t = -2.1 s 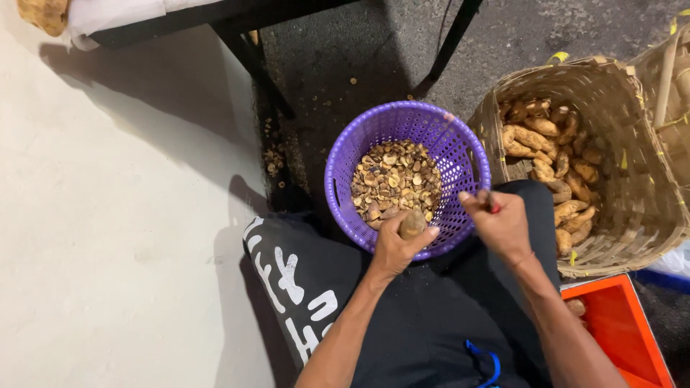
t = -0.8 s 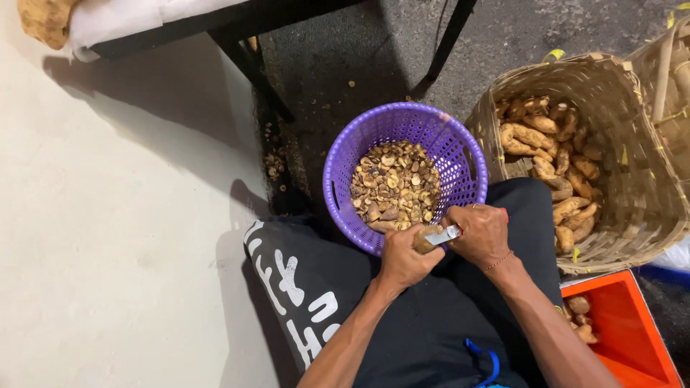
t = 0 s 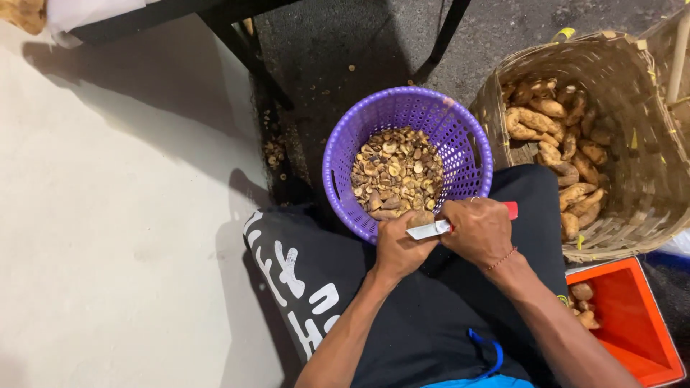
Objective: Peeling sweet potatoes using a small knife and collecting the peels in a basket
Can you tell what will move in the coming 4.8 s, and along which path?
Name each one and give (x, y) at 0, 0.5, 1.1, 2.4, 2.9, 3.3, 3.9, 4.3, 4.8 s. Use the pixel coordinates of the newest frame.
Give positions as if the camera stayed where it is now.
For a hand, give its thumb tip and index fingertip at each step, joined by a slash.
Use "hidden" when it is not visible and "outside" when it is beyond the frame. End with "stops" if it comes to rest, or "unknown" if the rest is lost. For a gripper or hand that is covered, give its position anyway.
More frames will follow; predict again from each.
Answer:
red-handled utility knife: (451, 224) (461, 222) (493, 212) (461, 221) (492, 210) (450, 219) (456, 215) (503, 198) (454, 222)
stubby tan sweet potato: (419, 223) (427, 230) (429, 242) (430, 226) (426, 224) stops
right hand: (446, 219)/(456, 225) (453, 215)/(460, 222) (479, 207)/(491, 210) (455, 217)/(464, 220) (481, 209)/(491, 208) (446, 216)/(457, 220) (451, 214)/(460, 214) (493, 203)/(501, 201) (449, 220)/(455, 221)

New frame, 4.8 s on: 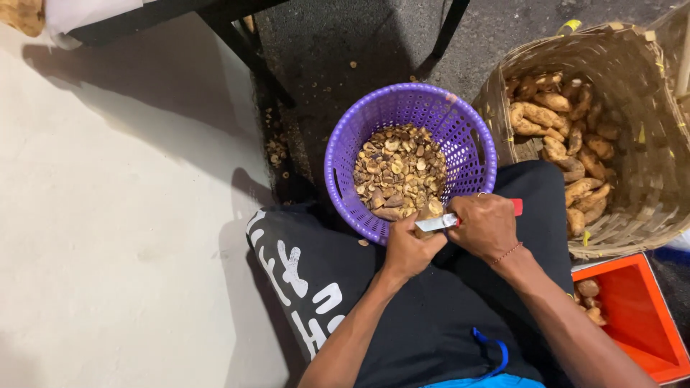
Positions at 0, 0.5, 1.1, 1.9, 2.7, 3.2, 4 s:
red-handled utility knife: (457, 219) (460, 219) (474, 204) (454, 224) (487, 191) (459, 217) (486, 200)
stubby tan sweet potato: (428, 220) (428, 219) (433, 225) (427, 221) (419, 208) (423, 213) (428, 219)
left hand: (441, 235)/(429, 237) (441, 233)/(430, 233) (444, 242)/(433, 240) (436, 241)/(430, 238) (442, 225)/(431, 209) (437, 233)/(431, 223) (445, 237)/(438, 224)
right hand: (452, 217)/(458, 218) (453, 222)/(463, 221) (468, 204)/(475, 206) (452, 221)/(461, 224) (479, 194)/(484, 199) (453, 219)/(459, 217) (475, 202)/(486, 205)

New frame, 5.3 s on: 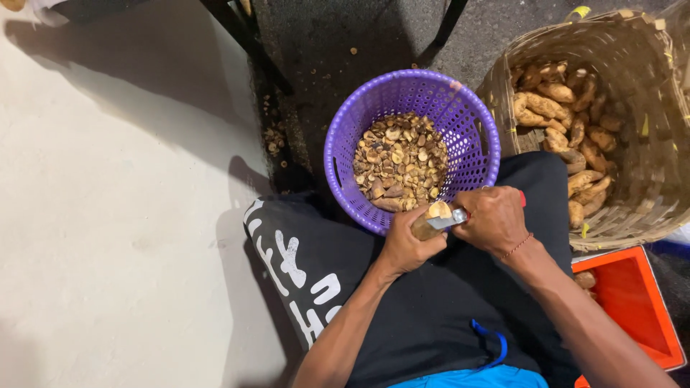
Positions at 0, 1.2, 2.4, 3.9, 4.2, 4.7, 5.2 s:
red-handled utility knife: (466, 216) (458, 216) (459, 217) (459, 213) (466, 211) (494, 195) (496, 199)
stubby tan sweet potato: (431, 221) (425, 214) (424, 213) (431, 221) (433, 225) (438, 242) (423, 215)
left hand: (448, 238)/(441, 226) (437, 231)/(431, 228) (440, 232)/(429, 224) (443, 235)/(433, 232) (447, 240)/(438, 236) (455, 257)/(444, 248) (441, 223)/(433, 210)
right hand: (455, 215)/(467, 217) (450, 213)/(463, 216) (451, 214)/(463, 217) (448, 209)/(459, 214) (453, 206)/(467, 213) (483, 199)/(496, 202) (480, 203)/(485, 212)

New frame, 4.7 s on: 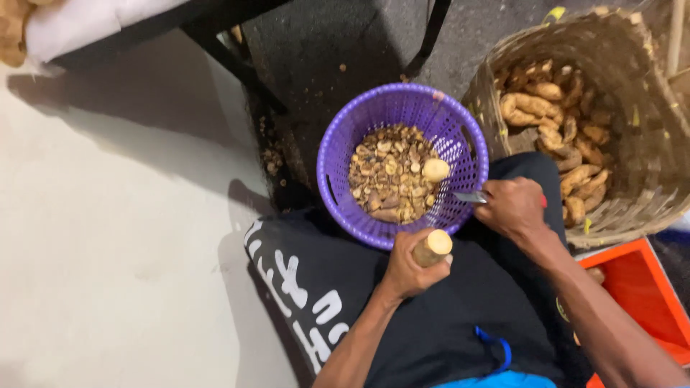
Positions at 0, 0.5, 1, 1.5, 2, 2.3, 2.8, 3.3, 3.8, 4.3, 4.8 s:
red-handled utility knife: (487, 197) (489, 202) (462, 229) (471, 216) (477, 195) (445, 217) (444, 219) (492, 200) (461, 207) (461, 198) (582, 175)
stubby tan sweet potato: (432, 248) (416, 221) (434, 226) (430, 227) (409, 220) (411, 219) (413, 221) (421, 239) (422, 216) (429, 240) (533, 169)
left hand: (449, 262)/(438, 253) (433, 228)/(425, 216) (455, 239)/(444, 207) (437, 225)/(436, 191) (431, 224)/(420, 224) (432, 228)/(421, 226) (436, 229)/(425, 226) (441, 239)/(430, 238) (439, 233)/(430, 212) (433, 216)/(453, 251) (424, 214)/(423, 203)
right hand: (477, 202)/(490, 204) (474, 206)/(479, 215) (439, 204)/(441, 221) (430, 223)/(428, 195) (456, 181)/(471, 203) (434, 205)/(446, 214) (440, 215)/(447, 217) (480, 199)/(492, 202) (429, 213)/(429, 196) (428, 204)/(448, 222) (567, 142)/(563, 167)

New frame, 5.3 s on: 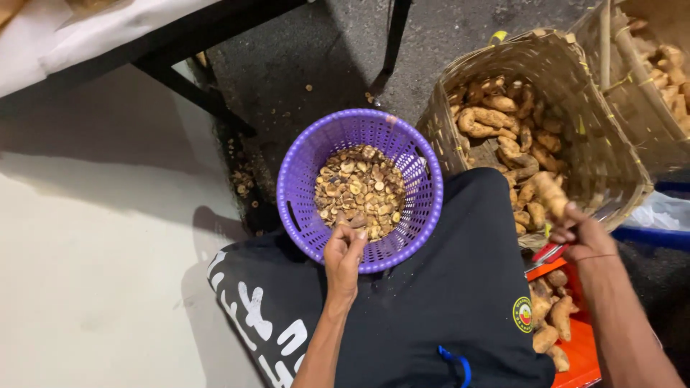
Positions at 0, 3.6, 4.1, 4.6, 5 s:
red-handled utility knife: (554, 248) (515, 182) (513, 195) (422, 246) (407, 207)
slender tapered sweet potato: hidden (492, 154) (484, 144) (357, 222) (369, 222)
right hand: (563, 204)/(566, 204) (494, 167)/(501, 170) (495, 175)/(491, 178) (395, 234)/(401, 250) (373, 215)/(380, 192)

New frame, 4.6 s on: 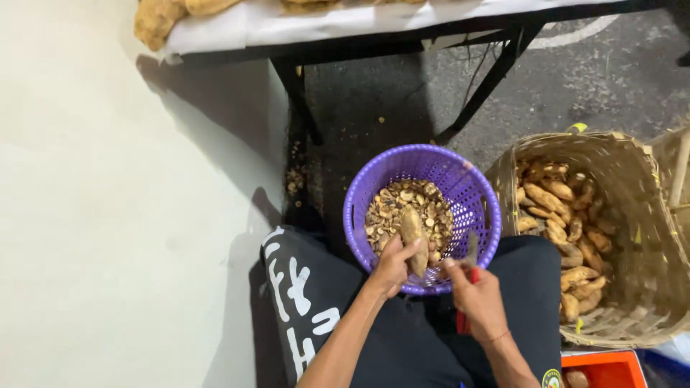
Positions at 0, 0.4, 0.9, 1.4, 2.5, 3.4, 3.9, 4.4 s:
red-handled utility knife: (470, 279) (468, 239) (470, 226) (467, 227) (465, 247) (462, 253) stops
slender tapered sweet potato: (414, 239) (425, 243) (431, 238) (430, 242) (412, 238) (407, 241) (413, 238) (406, 245)
left hand: (422, 241)/(427, 235) (433, 244)/(430, 227) (436, 253)/(430, 224) (436, 251)/(431, 226) (402, 220)/(420, 229) (400, 214)/(423, 231) (423, 237)/(413, 215) (394, 211)/(419, 222)
right hand: (447, 261)/(449, 276) (435, 237)/(447, 219) (443, 221)/(449, 221) (452, 217)/(459, 228) (444, 232)/(447, 237) (439, 240)/(444, 244) (448, 235)/(449, 239) (444, 238)/(447, 241)

